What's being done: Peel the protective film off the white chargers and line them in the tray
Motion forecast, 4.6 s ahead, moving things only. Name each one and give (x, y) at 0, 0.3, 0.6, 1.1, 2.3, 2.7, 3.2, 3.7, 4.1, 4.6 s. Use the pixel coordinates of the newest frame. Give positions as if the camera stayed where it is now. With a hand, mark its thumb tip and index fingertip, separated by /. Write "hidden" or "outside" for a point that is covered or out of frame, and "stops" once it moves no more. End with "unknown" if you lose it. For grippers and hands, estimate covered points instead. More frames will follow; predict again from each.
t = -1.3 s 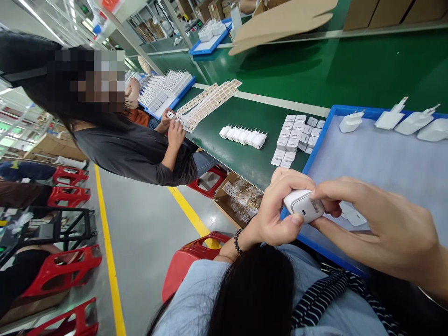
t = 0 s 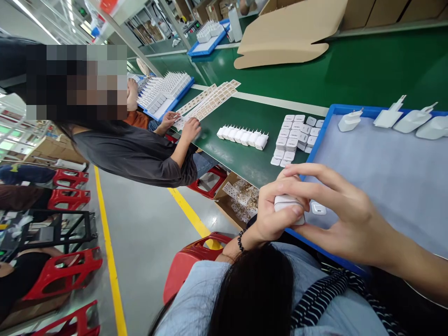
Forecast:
white charger: (289, 209) (293, 213) (291, 214) (289, 221) (300, 212) (301, 218) (295, 217) (306, 180) (411, 106) outside
left hand: (305, 216)/(300, 214) (287, 195)/(298, 216) (293, 207)/(300, 218) (311, 233)/(304, 228) (306, 232)/(313, 208) (307, 245)/(315, 214) (317, 233)/(306, 208) (317, 215)/(305, 176) (318, 190)/(322, 182) (291, 173)/(297, 171)
right hand: (294, 211)/(279, 195) (293, 211)/(278, 191) (295, 214)/(281, 193) (298, 217)/(278, 205) (298, 221)/(284, 201) (298, 223)/(285, 210) (299, 216)/(282, 210) (302, 179)/(285, 173) (412, 99)/(402, 112) outside

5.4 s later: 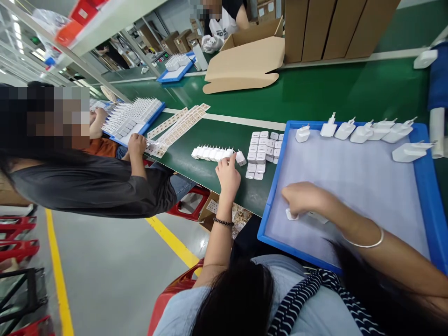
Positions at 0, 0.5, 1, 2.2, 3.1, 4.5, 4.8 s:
white charger: (240, 158) (241, 159) (264, 185) (263, 202) (262, 209) stops
small white charger faceplate: (291, 215) (292, 214) (269, 183) (254, 211) (255, 215) (261, 212) (256, 213)
left hand: (231, 169)/(235, 154) (236, 163)/(243, 155) (266, 194)/(262, 177) (277, 218)/(273, 189) (285, 236)/(279, 199) (273, 230)/(263, 196) (263, 234)/(259, 197)
right hand: (283, 210)/(285, 204) (291, 216)/(293, 212) (273, 176)/(280, 178) (272, 203)/(276, 199) (270, 209)/(280, 198) (269, 214)/(270, 203) (274, 218)/(257, 195)

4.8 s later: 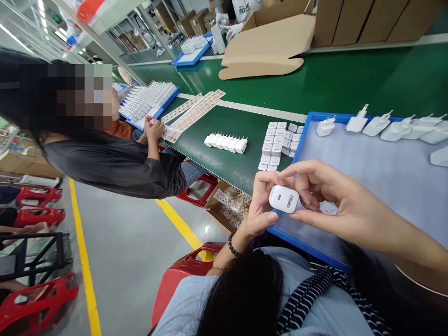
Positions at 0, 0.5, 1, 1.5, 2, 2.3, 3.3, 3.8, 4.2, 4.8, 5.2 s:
white charger: (283, 198) (271, 207) (264, 210) (269, 204) (268, 210) (275, 208) (280, 205) (354, 129) (377, 142) (368, 155) (368, 155)
white charger: (242, 146) (242, 146) (242, 146) (242, 146) (242, 146) (242, 146) (242, 146) (242, 146) (245, 146) (249, 157) (253, 170)
small white charger faceplate: (284, 199) (276, 207) (272, 211) (277, 205) (278, 213) (281, 213) (278, 210) hidden hidden hidden hidden
left hand: (280, 224)/(275, 187) (292, 226)/(273, 196) (284, 221)/(270, 208) (285, 223)/(277, 196) (272, 198)/(275, 200) (283, 217)/(279, 202) (284, 194)/(274, 197) (252, 165)/(251, 160) (242, 159)/(242, 143) (247, 158)/(249, 154) (261, 174)/(255, 168)
right hand: (292, 209)/(278, 183) (286, 209)/(283, 204) (281, 214)/(284, 219) (281, 208)/(274, 199) (281, 214)/(275, 213) (282, 213)/(274, 214) (282, 207)/(277, 209) (337, 134)/(347, 132) (372, 139)/(394, 140) (300, 185)/(300, 181) (306, 209)/(315, 214)

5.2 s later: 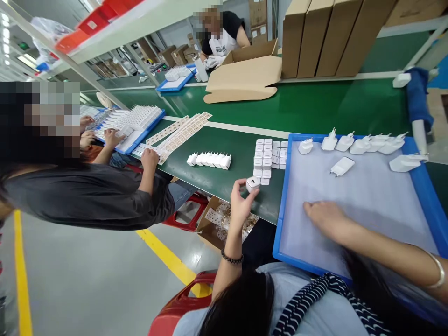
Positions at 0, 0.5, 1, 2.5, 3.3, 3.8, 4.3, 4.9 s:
white charger: (253, 185) (284, 203) (301, 190) (351, 182) (335, 186) (338, 188) (331, 195) (329, 195)
small white charger faceplate: (321, 206) (320, 192) (297, 189) (295, 211) (295, 214) (298, 215) (299, 219) (297, 219)
left hand: (257, 189)/(250, 183) (283, 210)/(272, 199) (284, 213)/(278, 190) (296, 228)/(291, 203) (301, 231)/(294, 201) (306, 234)/(297, 203) (307, 240)/(300, 207) (308, 241)/(298, 208)
right hand: (303, 218)/(312, 222) (318, 191)/(303, 194) (294, 186)/(290, 178) (292, 202)/(301, 208) (292, 201)/(302, 213) (293, 201)/(305, 209) (295, 206)/(307, 212) (296, 206)/(306, 214)

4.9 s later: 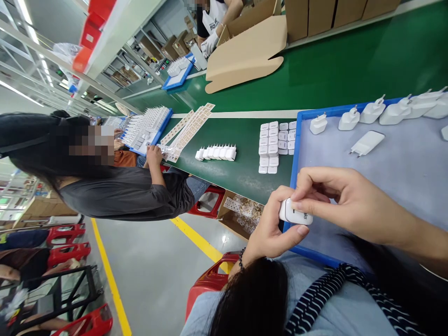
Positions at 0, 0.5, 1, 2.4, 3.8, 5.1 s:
white charger: (367, 143) (367, 143) (367, 143) (367, 143) (366, 138) (362, 136)
white charger: (290, 211) (289, 207) (280, 216) (279, 208) (318, 123) (311, 139)
white charger: (232, 153) (232, 153) (232, 153) (232, 153) (232, 153) (252, 155)
small white charger faceplate: (299, 212) (294, 208) (282, 217) (281, 209) hidden hidden
left hand: (308, 236)/(300, 200) (289, 213)/(295, 198) (307, 233)/(294, 217) (275, 202)/(292, 204) (314, 140)/(315, 131) (246, 167)/(253, 153)
right hand: (292, 201)/(304, 209) (287, 200)/(300, 205) (283, 189)/(285, 194) (280, 181)/(288, 187) (362, 140)/(365, 128) (300, 201)/(300, 189)

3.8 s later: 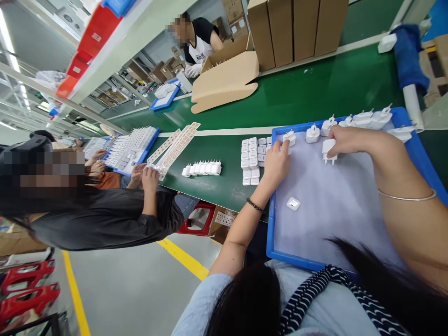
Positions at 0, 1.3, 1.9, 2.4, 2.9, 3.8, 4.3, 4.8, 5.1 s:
white charger: (329, 149) (315, 152) stops
white charger: (289, 139) (282, 154) stops
white charger: (217, 168) (236, 170) (236, 172) (238, 185) (237, 187) (234, 192) (249, 196) (252, 206) (250, 217)
small white charger faceplate: (293, 203) (293, 203) (293, 203) (293, 203) (293, 203) (293, 203) (293, 203) (282, 192) (217, 213)
left hand: (289, 153)/(289, 145) (232, 181)/(238, 167) (230, 175)/(241, 167) (247, 188)/(245, 175) (251, 190)/(245, 183) (247, 194)/(240, 186) (264, 198)/(255, 188) (272, 211)/(263, 194) (273, 224)/(269, 200)
right hand: (327, 152)/(329, 141) (283, 210)/(283, 199) (281, 211)/(279, 209) (298, 199)/(293, 207) (274, 221)/(274, 211) (292, 182)/(292, 179) (287, 188)/(289, 181) (273, 182)/(280, 184) (270, 186)/(272, 185)

